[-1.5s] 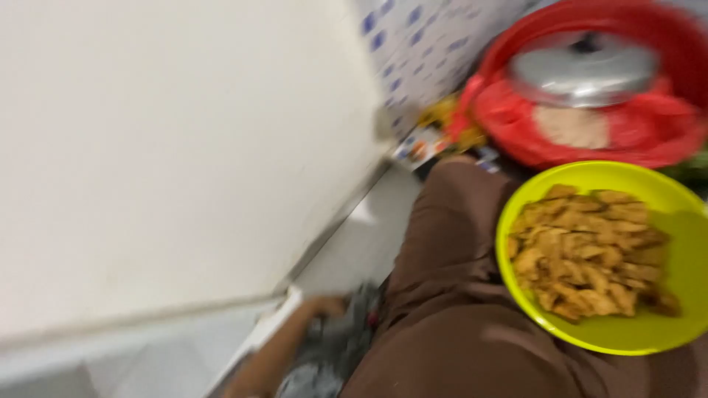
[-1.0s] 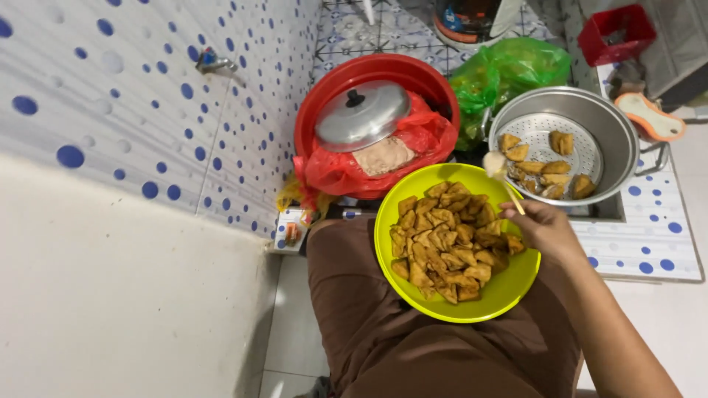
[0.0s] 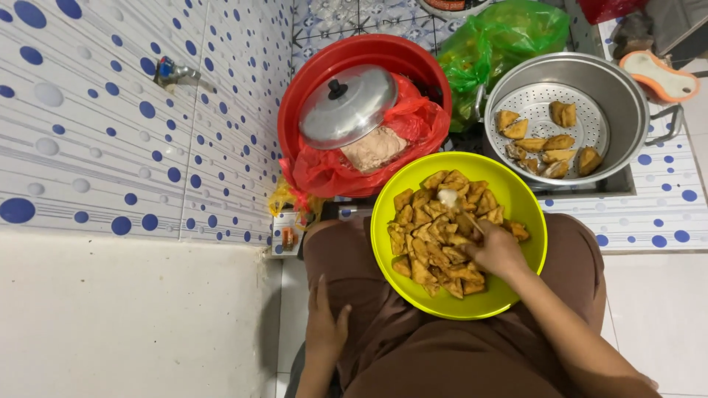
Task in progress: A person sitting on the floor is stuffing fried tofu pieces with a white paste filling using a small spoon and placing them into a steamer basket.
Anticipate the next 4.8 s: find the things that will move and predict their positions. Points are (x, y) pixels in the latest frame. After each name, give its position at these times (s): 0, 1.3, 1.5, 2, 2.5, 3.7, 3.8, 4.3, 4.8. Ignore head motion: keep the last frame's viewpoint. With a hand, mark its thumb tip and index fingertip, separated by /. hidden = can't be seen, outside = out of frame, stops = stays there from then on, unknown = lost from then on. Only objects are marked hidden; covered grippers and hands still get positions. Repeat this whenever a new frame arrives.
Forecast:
small gold spoon: (462, 211) (490, 219) (488, 221) (472, 226) (443, 220) (392, 148) (389, 145) (405, 148) (435, 198)
fried tofu piece: hidden (465, 256) (467, 254) (454, 262) (435, 259) (424, 254) (424, 255) (411, 253) (402, 229)
left hand: (352, 309)/(325, 285) (462, 264)/(463, 242) (461, 261)/(459, 246) (445, 259)/(446, 251) (427, 260)/(427, 257) (411, 256)/(415, 251) (411, 257)/(415, 252) (399, 255)/(403, 250) (388, 234)/(395, 229)
right hand: (467, 249)/(478, 245) (476, 262)/(492, 260) (477, 265)/(489, 262) (470, 268)/(481, 265) (459, 256)/(460, 250) (404, 148)/(398, 139) (391, 149)/(390, 139) (430, 145)/(422, 145) (473, 209)/(462, 203)

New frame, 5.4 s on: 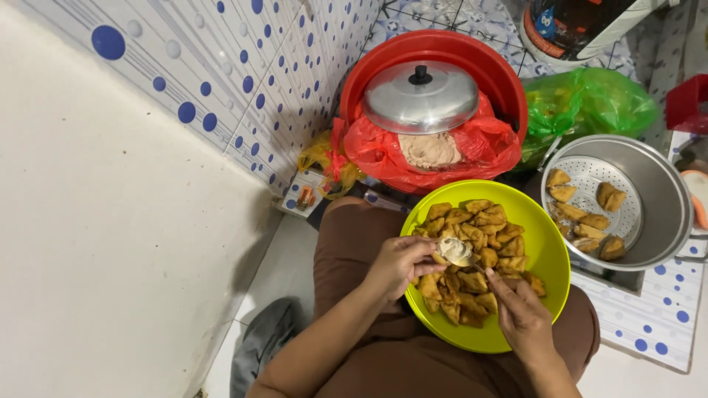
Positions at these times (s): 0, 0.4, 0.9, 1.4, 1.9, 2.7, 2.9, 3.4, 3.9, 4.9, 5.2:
small gold spoon: (471, 261) (474, 276) (503, 277) (473, 292) (480, 284) (520, 285) (492, 292) (482, 280) (468, 264) (635, 196) (630, 199)
fried tofu piece: (442, 252) (441, 257) (442, 240) (449, 268) (440, 263) (431, 257) (440, 271) (439, 290) (438, 295) (553, 220) (583, 201)
left hand: (430, 246)/(436, 246) (423, 249)/(436, 249) (424, 244)/(431, 233) (440, 270)/(444, 257) (430, 257)/(436, 253) (420, 253)/(429, 250) (432, 267)/(437, 261) (440, 290)/(442, 280) (439, 284)/(448, 286) (431, 268)/(440, 267) (435, 266)/(443, 264)
right hand: (499, 292)/(491, 273) (506, 312)/(497, 287) (529, 322)/(524, 302) (506, 328)/(496, 311) (511, 321)/(506, 302) (532, 331)/(533, 311) (524, 337)/(516, 314) (527, 325)/(517, 298) (470, 318)/(474, 278) (602, 219)/(636, 207) (609, 228)/(632, 209)

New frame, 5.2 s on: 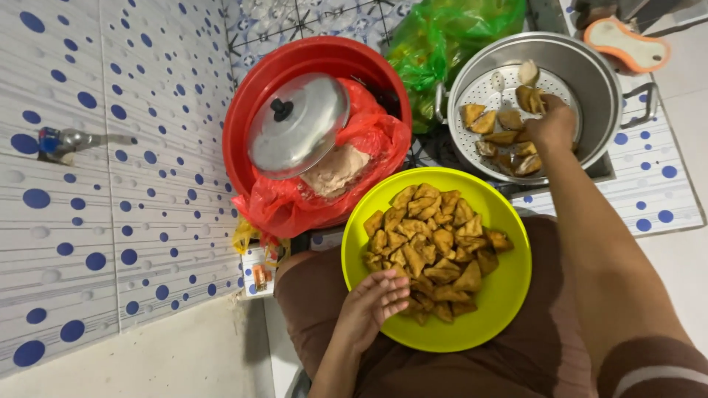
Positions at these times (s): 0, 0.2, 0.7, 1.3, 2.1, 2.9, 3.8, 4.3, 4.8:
small gold spoon: (535, 91) (551, 92) (520, 186) (411, 250) (412, 253) (398, 259) (338, 162) (337, 151) (332, 164)
fried tofu piece: hidden hidden hidden (405, 270) (418, 280) (410, 293) (392, 277) (386, 278) (385, 278)
left hand: (385, 282)/(395, 271) (394, 270)/(398, 259) (409, 264)/(412, 254) (413, 290)/(406, 260) (417, 291)/(415, 274) (402, 298)/(404, 275) (388, 282)/(384, 270) (382, 284)/(378, 273) (382, 284)/(379, 273)
right hand: (534, 128)/(543, 98) (541, 128)/(552, 111) (510, 231)/(511, 228) (413, 288)/(418, 276) (425, 288)/(424, 282) (426, 295)/(419, 286) (361, 168)/(360, 167) (354, 157)/(355, 159) (348, 164)/(357, 162)

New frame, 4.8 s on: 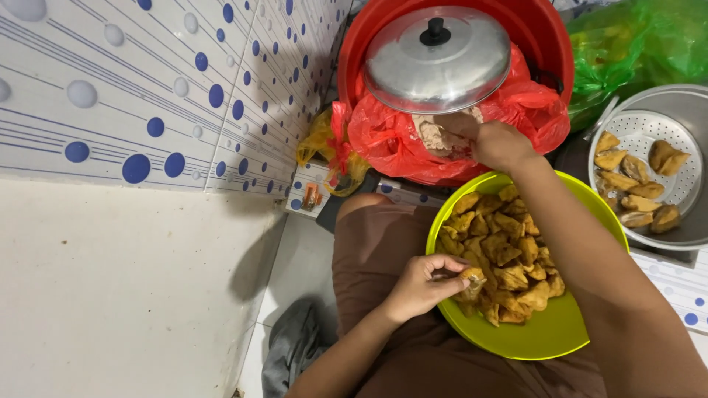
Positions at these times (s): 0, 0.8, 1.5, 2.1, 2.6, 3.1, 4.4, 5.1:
small gold spoon: (454, 134) (537, 207) (512, 296) (518, 315) (549, 319) (524, 334) (526, 333) (531, 334)
fried tofu piece: (471, 281) (464, 263) (498, 311) (493, 317) (504, 306) (523, 344) (497, 324) (522, 346)
left hand: (467, 285)/(465, 272) (449, 261)/(451, 247) (470, 286)/(476, 279) (462, 289)/(470, 290) (471, 287)/(471, 268) (492, 320)/(494, 302) (467, 293)/(475, 288) (488, 320)/(492, 300)
right hand: (474, 144)/(479, 146) (573, 231)/(559, 224) (542, 337)/(538, 312) (565, 367)/(553, 333) (586, 371)/(578, 345) (573, 381)/(556, 357) (563, 373)/(557, 355) (584, 387)/(566, 360)

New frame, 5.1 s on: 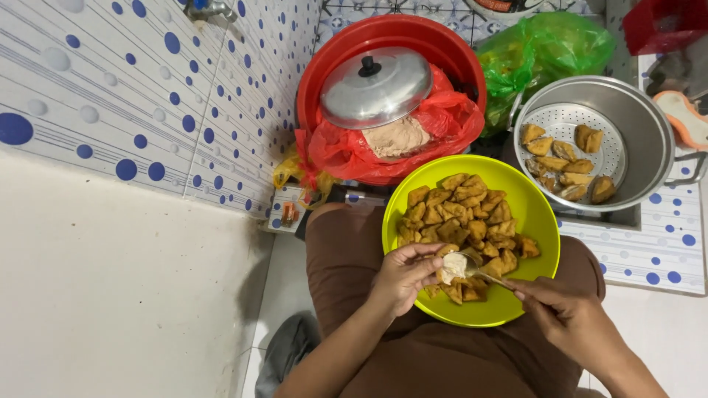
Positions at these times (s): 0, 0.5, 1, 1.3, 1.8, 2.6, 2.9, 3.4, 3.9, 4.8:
small gold spoon: (479, 272) (494, 258) (484, 280) (476, 275) (465, 240) (630, 146) (646, 141) (621, 152) (517, 206) (480, 228)
fried tofu piece: (449, 264) (434, 270) (435, 256) (443, 262) (452, 276) (617, 174) (632, 169) (618, 160) stops
fried tofu piece: hidden hidden hidden hidden hidden hidden hidden hidden (462, 225) (459, 264)
left hand: (436, 264)/(439, 248) (426, 266)/(429, 255) (425, 253)/(425, 241) (432, 259)/(434, 246) (445, 264)/(453, 263) (434, 252)/(447, 252) (438, 250)/(449, 247) (453, 219)/(469, 203) (458, 223)/(454, 212) (453, 272)/(451, 253)
right hand: (529, 307)/(511, 288) (550, 294)/(531, 267) (541, 314)/(520, 296) (535, 308)/(513, 287) (479, 297)/(479, 247) (613, 184)/(645, 148) (642, 177)/(663, 144) (601, 185)/(609, 172) (497, 240)/(504, 227) (467, 271)/(474, 256)

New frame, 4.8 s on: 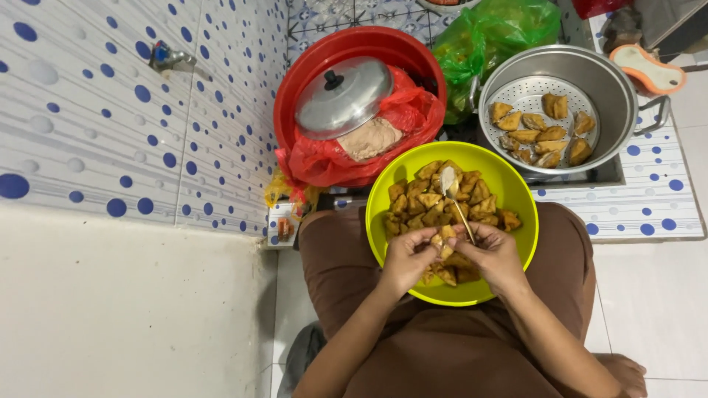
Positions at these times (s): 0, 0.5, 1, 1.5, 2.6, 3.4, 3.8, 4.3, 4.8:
small gold spoon: (456, 201) (460, 201) (448, 205) (423, 206) (388, 129) (407, 127) (425, 196) (433, 223) (437, 239)
fried tofu piece: (445, 240) (446, 242) (436, 252) (420, 244) (388, 212) (386, 214) (388, 217) (396, 225) (405, 234)
left hand: (441, 248)/(438, 231) (441, 247)/(440, 228) (429, 243)/(427, 240) (413, 246)/(413, 232) (386, 223)/(382, 203) (381, 228)/(379, 205) (384, 231)/(383, 208) (387, 225)/(399, 220) (393, 234)/(400, 232)
right hand: (451, 243)/(455, 229) (456, 242)/(460, 235) (444, 244)/(447, 238) (429, 240)/(431, 231) (408, 129)/(413, 134) (433, 127)/(426, 127) (461, 206)/(448, 197) (471, 250)/(451, 228) (481, 271)/(455, 246)

